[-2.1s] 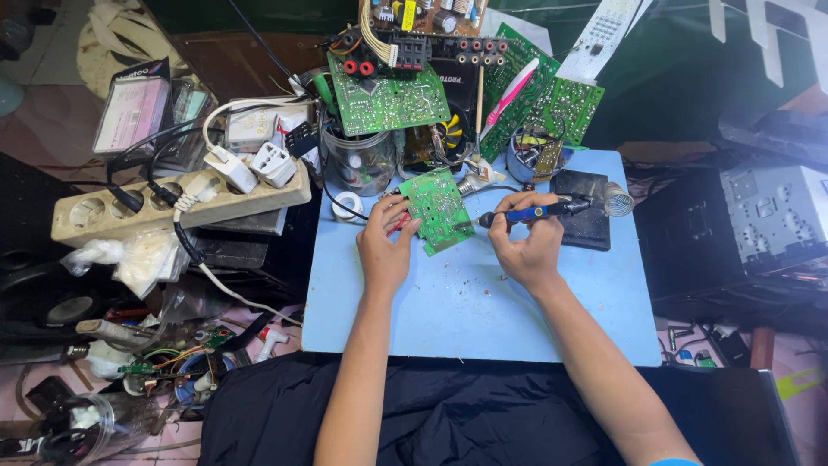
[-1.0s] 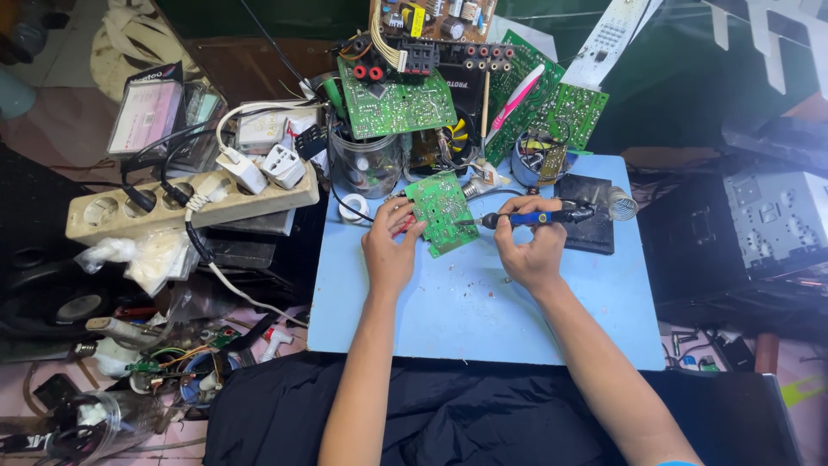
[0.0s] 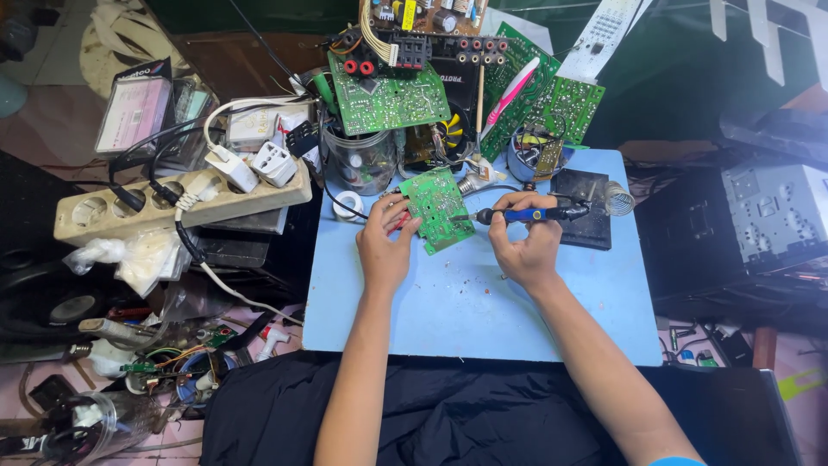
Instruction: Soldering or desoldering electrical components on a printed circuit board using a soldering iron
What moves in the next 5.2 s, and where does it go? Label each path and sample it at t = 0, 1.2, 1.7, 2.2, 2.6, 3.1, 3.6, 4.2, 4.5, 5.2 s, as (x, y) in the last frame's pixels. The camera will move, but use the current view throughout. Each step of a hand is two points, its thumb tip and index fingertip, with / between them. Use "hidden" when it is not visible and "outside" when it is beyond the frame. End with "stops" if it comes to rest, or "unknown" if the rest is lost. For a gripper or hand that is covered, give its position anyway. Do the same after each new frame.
blue soldering iron: (524, 215) (525, 211) (529, 210) (548, 206) (543, 210) (539, 203) (543, 205) (540, 206) (538, 208) (533, 208)
right hand: (499, 210)/(517, 209) (499, 206)/(518, 207) (502, 205)/(521, 204) (516, 203)/(540, 201) (509, 205)/(534, 203) (509, 202)/(534, 200) (512, 202)/(536, 198) (508, 202)/(533, 196) stops

